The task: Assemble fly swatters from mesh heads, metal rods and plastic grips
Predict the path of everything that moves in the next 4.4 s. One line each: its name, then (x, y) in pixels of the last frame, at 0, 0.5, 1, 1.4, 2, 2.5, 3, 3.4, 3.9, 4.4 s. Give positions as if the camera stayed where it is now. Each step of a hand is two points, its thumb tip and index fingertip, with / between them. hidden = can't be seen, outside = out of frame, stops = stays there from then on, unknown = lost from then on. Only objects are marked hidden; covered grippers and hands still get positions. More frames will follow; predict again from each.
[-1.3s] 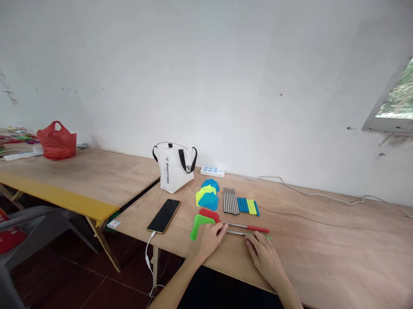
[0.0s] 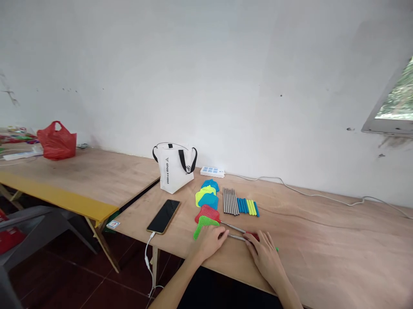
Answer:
green fly swatter: (234, 237) (236, 229) (294, 226) (294, 228) (296, 224) (300, 223) (300, 221) (304, 226) stops
red fly swatter: (234, 227) (238, 222) (298, 224) (299, 225) (301, 225) (303, 223) (304, 222) (308, 227) stops
yellow mesh swatter head: (202, 196) (202, 196) (202, 196) (202, 196) (202, 196) (202, 196) (202, 196) (202, 196) (203, 193) (214, 200)
left hand: (227, 231)/(222, 241) (220, 222)/(217, 237) (227, 231)/(221, 243) (227, 232)/(222, 243) (227, 232)/(222, 243) (228, 232)/(222, 244) (222, 226)/(222, 231) (211, 215)/(210, 209) (213, 203)/(202, 189) (211, 193)/(208, 189)
right hand: (247, 242)/(244, 235) (260, 239)/(254, 240) (309, 249)/(305, 243) (309, 244)/(308, 244) (309, 245)/(307, 240) (317, 251)/(313, 239) (316, 245)/(322, 237) (274, 248)/(271, 233) (252, 223)/(255, 211) (253, 223)/(254, 212)

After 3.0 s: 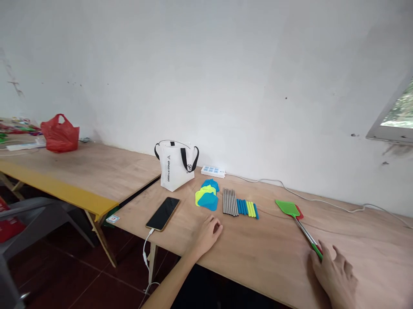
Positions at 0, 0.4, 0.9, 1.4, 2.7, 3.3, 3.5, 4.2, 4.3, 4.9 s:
blue mesh swatter head: (208, 201) (208, 201) (209, 198) (209, 193) (211, 217) (222, 222) (226, 229) (230, 232) (229, 234) (202, 217)
yellow mesh swatter head: (201, 196) (201, 196) (203, 192) (214, 200) (206, 212) (213, 218) (218, 223) (218, 224) (219, 226) (197, 221)
blue plastic grip: (257, 211) (257, 211) (256, 209) (258, 210) (252, 232) (257, 232) (261, 235) stops
yellow plastic grip: (254, 209) (254, 209) (253, 209) (254, 211) (249, 233) (254, 232) (257, 235) stops
left hand: (221, 227)/(220, 232) (210, 215)/(209, 209) (212, 203)/(202, 189) (211, 193)/(208, 189) (208, 216)/(204, 204) (218, 223)/(214, 222) (222, 233)/(222, 230) (219, 226)/(218, 224) (221, 231)/(221, 226) (197, 214)/(194, 209)
right hand: (314, 251)/(321, 242) (272, 251)/(269, 237) (251, 226)/(254, 213) (252, 225)/(254, 214) (247, 246)/(246, 246) (253, 246)/(248, 240) (240, 249)/(239, 236) (246, 243)/(241, 240) (245, 244)/(241, 242) (244, 245)/(239, 244)

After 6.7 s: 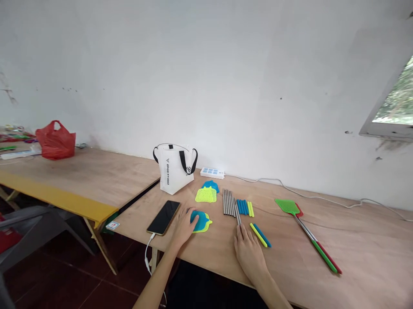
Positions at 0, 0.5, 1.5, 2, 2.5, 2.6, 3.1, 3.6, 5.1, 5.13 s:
blue plastic grip: (262, 235) (262, 235) (260, 232) (260, 232) (258, 232) (258, 232) (258, 232) (260, 232) (254, 241) (254, 241)
yellow plastic grip: (258, 235) (258, 235) (258, 234) (256, 239) (253, 240) (251, 242) (244, 249) (245, 243) (242, 238) (242, 238)
metal rod: (237, 218) (247, 239) (226, 237) (223, 236) (224, 236) (223, 238) (221, 242) (221, 239) stops
metal rod: (239, 217) (248, 238) (228, 234) (225, 232) (225, 232) (225, 232) (225, 232) (223, 237) (229, 239) (229, 239)
left hand: (197, 215)/(198, 211) (201, 212)/(204, 210) (226, 236)/(230, 237) (227, 235)/(225, 238) (228, 234)/(226, 237) (231, 239)/(228, 240) (233, 246)/(230, 244) (232, 242)/(225, 237) (231, 240)/(231, 241) (231, 240)/(231, 241)
right hand: (240, 242)/(233, 230) (261, 269)/(255, 260) (261, 242)/(254, 234) (260, 242)/(257, 241) (259, 243)/(254, 239) (256, 244)/(251, 242) (249, 249)/(243, 248) (257, 241)/(253, 235) (260, 241)/(252, 240) (259, 242)/(251, 240)

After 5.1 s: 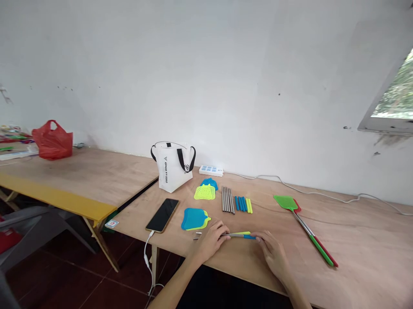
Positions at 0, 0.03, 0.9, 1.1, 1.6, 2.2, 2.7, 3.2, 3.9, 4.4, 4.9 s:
blue plastic grip: (252, 237) (252, 237) (250, 238) (242, 240) (239, 233) (239, 234) (255, 235) (253, 235) (253, 231) stops
yellow plastic grip: (240, 233) (240, 233) (240, 233) (240, 233) (242, 249) (242, 245) (251, 239) (246, 240) (248, 235) (252, 233) (253, 238)
metal rod: (221, 234) (221, 234) hidden hidden (220, 247) (220, 245) (228, 236) (224, 241) (227, 230) (230, 230) (230, 232)
metal rod: (227, 235) (227, 235) (228, 235) (222, 240) (219, 233) (219, 232) (233, 232) (232, 234) (232, 227) stops
left hand: (230, 237)/(229, 237) (230, 237)/(229, 237) (229, 233)/(229, 238) (233, 239)/(232, 242) (229, 235)/(231, 234) (233, 238)/(230, 236) (228, 236)/(227, 237) (229, 241)/(229, 238) (218, 230)/(222, 229) (219, 227)/(222, 226) (193, 221)/(185, 209)
right hand: (258, 237)/(250, 236) (257, 238)/(250, 237) (256, 241)/(248, 242) (248, 243)/(242, 243) (247, 240)/(237, 234) (241, 246)/(239, 240) (259, 240)/(255, 238) (253, 240)/(249, 240) (258, 236)/(254, 237) (262, 235)/(258, 231) (253, 239)/(253, 236)

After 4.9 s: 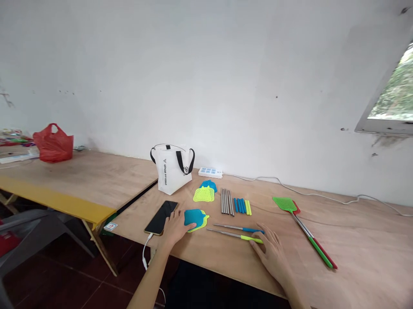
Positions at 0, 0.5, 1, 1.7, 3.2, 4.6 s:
blue mesh swatter head: (194, 219) (193, 219) (200, 207) (211, 211) (219, 236) (207, 222)
yellow mesh swatter head: (198, 222) (198, 222) (198, 222) (198, 222) (198, 222) (189, 226)
blue plastic grip: (253, 230) (254, 234) (259, 245) (260, 238) (279, 258) hidden
yellow plastic grip: (252, 239) (246, 243) (251, 237) (257, 229) hidden (266, 247)
metal rod: (229, 234) (227, 242) (234, 231) (235, 224) hidden (237, 236)
metal rod: (233, 227) (233, 230) (237, 236) (240, 224) (248, 249) (235, 230)
left hand: (192, 223)/(184, 211) (192, 225)/(189, 203) (198, 208)/(196, 205) (210, 211)/(207, 208) (226, 227)/(220, 229) (185, 226)/(184, 212)
right hand: (252, 241)/(252, 238) (236, 245)/(236, 239) (245, 239)/(245, 243) (253, 238)/(246, 227) (242, 247)/(236, 247) (245, 239)/(242, 241)

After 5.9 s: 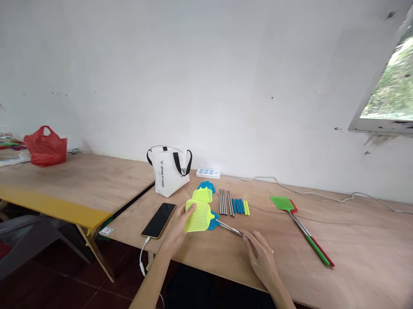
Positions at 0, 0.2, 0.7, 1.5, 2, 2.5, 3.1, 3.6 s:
yellow mesh swatter head: (198, 216) (199, 217) (206, 224) (200, 218) (203, 220) (208, 232) (208, 236) (204, 227)
yellow plastic grip: hidden hidden (264, 246) (264, 247) (267, 246) (277, 258) (276, 257) (264, 247)
metal rod: (235, 231) (235, 231) (237, 237) (236, 232) (238, 234) (243, 246) (243, 246) (235, 239)
left hand: (197, 205)/(199, 202) (199, 206)/(201, 204) (208, 211)/(209, 213) (200, 205)/(201, 205) (204, 210)/(204, 207) (212, 214)/(206, 223) (216, 227)/(211, 220) (206, 224)/(207, 217)
right hand: (247, 240)/(240, 231) (247, 241)/(239, 231) (246, 243)/(237, 234) (248, 242)/(239, 232) (248, 243)/(240, 233) (239, 246)/(235, 247) (238, 245)/(234, 246) (243, 242)/(239, 238)

